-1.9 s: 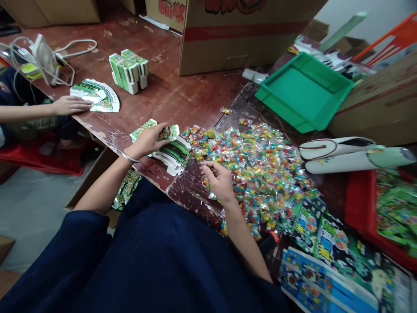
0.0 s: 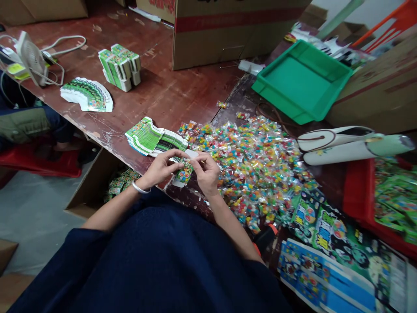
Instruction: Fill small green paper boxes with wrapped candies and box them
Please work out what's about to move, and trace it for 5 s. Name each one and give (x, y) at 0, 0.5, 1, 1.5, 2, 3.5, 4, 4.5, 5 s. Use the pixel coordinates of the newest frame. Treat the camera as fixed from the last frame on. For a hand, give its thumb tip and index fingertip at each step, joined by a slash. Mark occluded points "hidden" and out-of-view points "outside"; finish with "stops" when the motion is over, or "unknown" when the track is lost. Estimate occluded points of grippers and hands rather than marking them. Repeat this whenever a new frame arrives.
small green paper box: (184, 171) (182, 170) (184, 171) (188, 166) (194, 161) (185, 162) (176, 166) (110, 120) (117, 124)
wrapped colorful candy: hidden hidden hidden (219, 145) (208, 143) hidden hidden hidden hidden
left hand: (186, 165)/(185, 159) (185, 166)/(181, 157) (185, 165)/(188, 156) (182, 168)/(177, 156) (191, 170)/(190, 164) (186, 165)/(184, 149) (178, 165)/(180, 155) (122, 137)/(123, 131) (114, 123)/(116, 118)
right hand: (192, 159)/(194, 160) (188, 155)/(193, 159) (193, 158)/(190, 165) (221, 149)/(217, 144) (214, 143)/(214, 144) (189, 154)/(194, 154) (185, 158)/(184, 162) (190, 164)/(188, 162) (215, 161)/(212, 160)

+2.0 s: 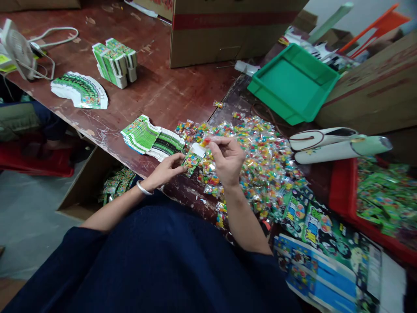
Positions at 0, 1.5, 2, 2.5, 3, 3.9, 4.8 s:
small green paper box: (192, 160) (185, 160) (178, 165) (109, 118) (113, 122) (188, 158) (195, 156)
left hand: (189, 169)/(188, 163) (184, 164)/(182, 148) (176, 164)/(178, 154) (118, 135)/(119, 129) (110, 120)/(112, 115) (186, 162)/(184, 158) (196, 159)/(193, 148)
right hand: (212, 143)/(212, 143) (188, 152)/(193, 153) (184, 157)/(183, 160) (188, 163)/(186, 161) (212, 160)/(210, 159) (209, 140)/(214, 135) (200, 155)/(200, 148)

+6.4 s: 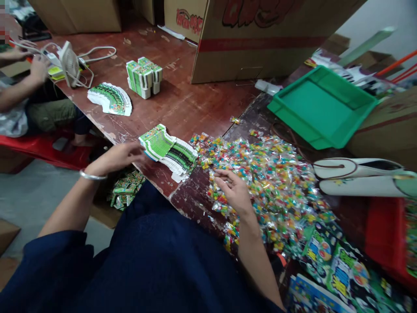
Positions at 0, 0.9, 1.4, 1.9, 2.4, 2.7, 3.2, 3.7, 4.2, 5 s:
small green paper box: (152, 134) (194, 174) (208, 176) (199, 178) (202, 180) (197, 188) (195, 190) (194, 191) (197, 172) (204, 172)
left hand: (145, 157)/(147, 153) (190, 168)/(184, 165) unknown
right hand: (215, 177)/(214, 171) (202, 166)/(206, 166) (207, 183)/(202, 169) (201, 176)/(208, 172) (210, 174)/(210, 169) (205, 176)/(208, 176) (201, 174)/(205, 178) (207, 180)/(204, 181) (246, 167)/(244, 170) (210, 172)/(212, 163)

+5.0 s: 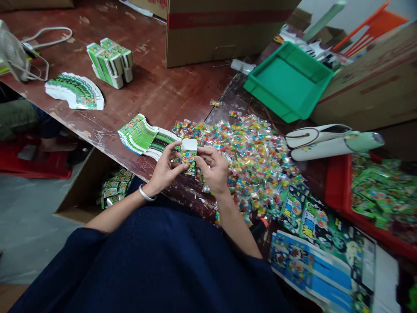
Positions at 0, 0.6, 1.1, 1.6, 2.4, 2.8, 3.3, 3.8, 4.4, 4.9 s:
small green paper box: (188, 157) (188, 164) (186, 163) (181, 166) hidden hidden hidden hidden hidden hidden
small green paper box: hidden hidden hidden (129, 124) (132, 120) (170, 157) (181, 162) (183, 162) (187, 166) (184, 172)
left hand: (190, 167)/(183, 144) (190, 169)/(187, 155) (186, 168)/(182, 152) (182, 169)/(180, 155) (136, 126)/(124, 122) (170, 156)/(164, 153) (186, 166)/(192, 165) (186, 160)/(183, 165) (186, 165)/(184, 152) (187, 168)/(181, 158)
right hand: (194, 157)/(195, 147) (194, 158)/(193, 159) (187, 153)/(192, 154) (187, 155)/(185, 163) (190, 166)/(188, 164) (183, 152)/(185, 152) (191, 165)/(184, 158) (186, 164)/(190, 165) (189, 160)/(190, 154) (191, 159)/(194, 157)

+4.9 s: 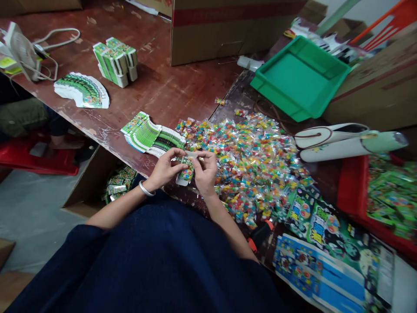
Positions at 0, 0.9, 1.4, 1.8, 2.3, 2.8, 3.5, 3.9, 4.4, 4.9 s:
small green paper box: (186, 170) (183, 174) (180, 161) (182, 160) (191, 156) (190, 163) (189, 163) (185, 167) hidden hidden
left hand: (190, 167)/(184, 156) (187, 168)/(189, 159) (176, 166)/(172, 154) (179, 169)/(179, 162) (188, 165)/(187, 159) (193, 168)/(190, 153) (190, 168)/(189, 151) (188, 166)/(190, 152) (133, 162)/(137, 156) (136, 125)/(126, 121)
right hand: (194, 157)/(197, 155) (190, 161)/(189, 165) (205, 150)/(210, 147) (211, 145)/(209, 145) (206, 146)/(203, 150) (194, 155)/(192, 153) (192, 153)/(196, 156) (194, 154)/(191, 160) (200, 160)/(198, 158) (195, 165)/(194, 163)

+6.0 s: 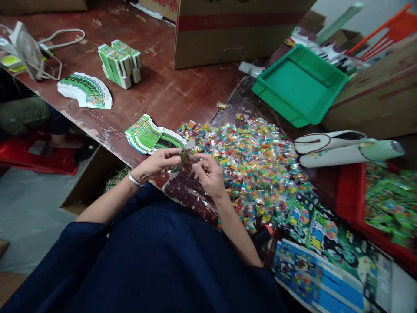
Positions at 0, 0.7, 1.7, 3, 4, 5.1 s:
small green paper box: (185, 157) (190, 159) (186, 170) (188, 160) (193, 162) (191, 164)
left hand: (185, 161)/(194, 160) (193, 161)/(189, 157) (189, 168)/(183, 156) (185, 172)/(187, 160) (190, 169)/(192, 154) (191, 167)/(187, 154)
right hand: (192, 165)/(190, 160) (193, 160)/(197, 168) (191, 157)/(196, 160) (216, 146)/(215, 146) (201, 151)/(198, 151) (194, 157)/(198, 158)

